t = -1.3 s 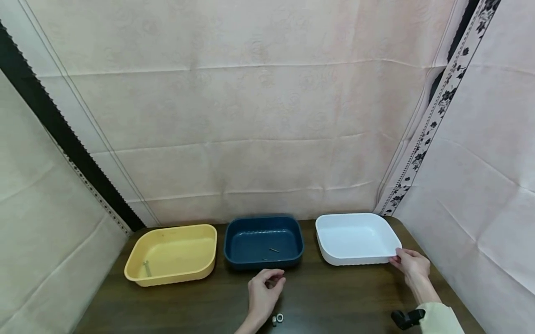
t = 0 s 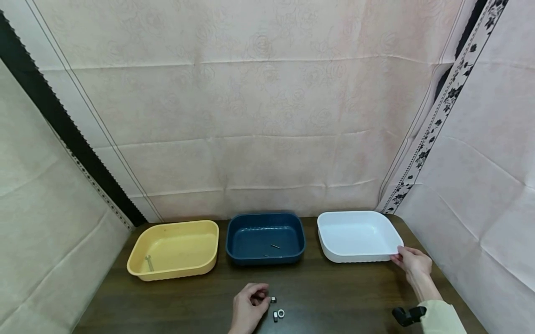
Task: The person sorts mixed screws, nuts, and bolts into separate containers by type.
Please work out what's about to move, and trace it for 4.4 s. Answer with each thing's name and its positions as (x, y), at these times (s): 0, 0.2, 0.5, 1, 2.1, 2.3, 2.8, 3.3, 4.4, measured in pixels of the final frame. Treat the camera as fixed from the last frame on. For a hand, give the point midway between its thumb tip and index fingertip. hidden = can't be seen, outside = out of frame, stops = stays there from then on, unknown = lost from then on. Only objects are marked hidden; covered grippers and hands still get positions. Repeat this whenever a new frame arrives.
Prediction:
left hand: (268, 292) (269, 293) (271, 295) (274, 297) (275, 300) (275, 299) (286, 282) (304, 266) (329, 241)

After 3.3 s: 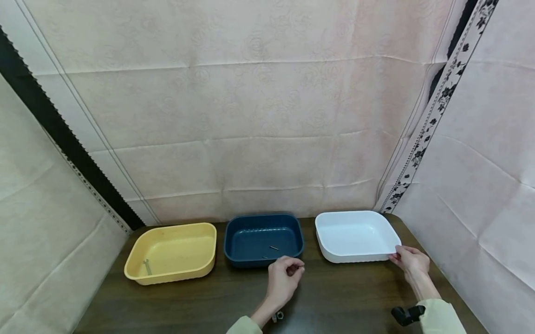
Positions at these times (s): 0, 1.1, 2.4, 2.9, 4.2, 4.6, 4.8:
left hand: (302, 267) (327, 241) (337, 243) (334, 244) (304, 262) (294, 271) (289, 275)

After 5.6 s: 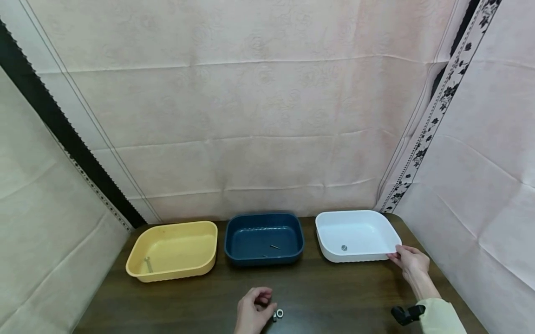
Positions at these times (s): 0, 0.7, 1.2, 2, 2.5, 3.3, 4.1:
silver hex nut: (274, 317) (274, 317) (274, 317) (274, 316) (273, 308) (286, 279) (318, 255)
left hand: (273, 298) (274, 310) (276, 314) (276, 317) (275, 309) (289, 281) (319, 257)

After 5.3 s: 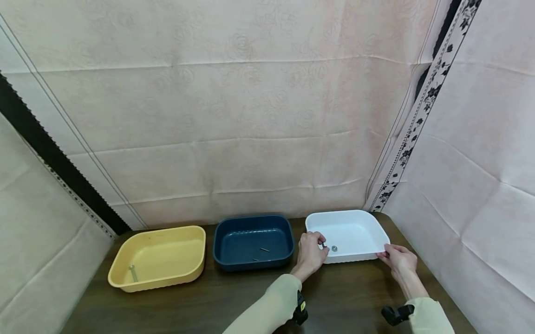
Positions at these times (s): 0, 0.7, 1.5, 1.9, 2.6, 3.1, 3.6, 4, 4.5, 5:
left hand: (325, 246) (321, 245) (292, 256) (284, 266) (269, 293) (269, 305) (271, 312) (272, 316) stops

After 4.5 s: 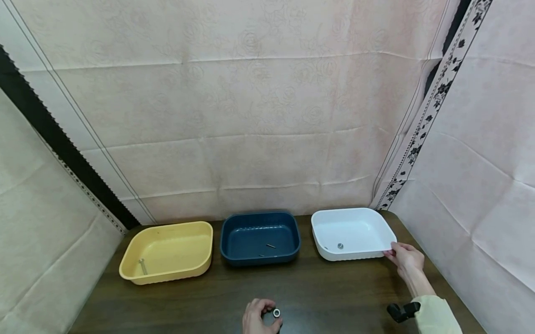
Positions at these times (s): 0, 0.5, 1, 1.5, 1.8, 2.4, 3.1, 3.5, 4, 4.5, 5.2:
silver hex nut: (277, 313) (277, 313) (277, 313) (276, 312) (281, 300) (305, 260) (320, 247) (326, 243) (328, 245) (335, 246) (345, 249)
left hand: (278, 313) (278, 313) (279, 314) (279, 312) (283, 300) (306, 261) (321, 247) (328, 243) (330, 244) (326, 242) unknown

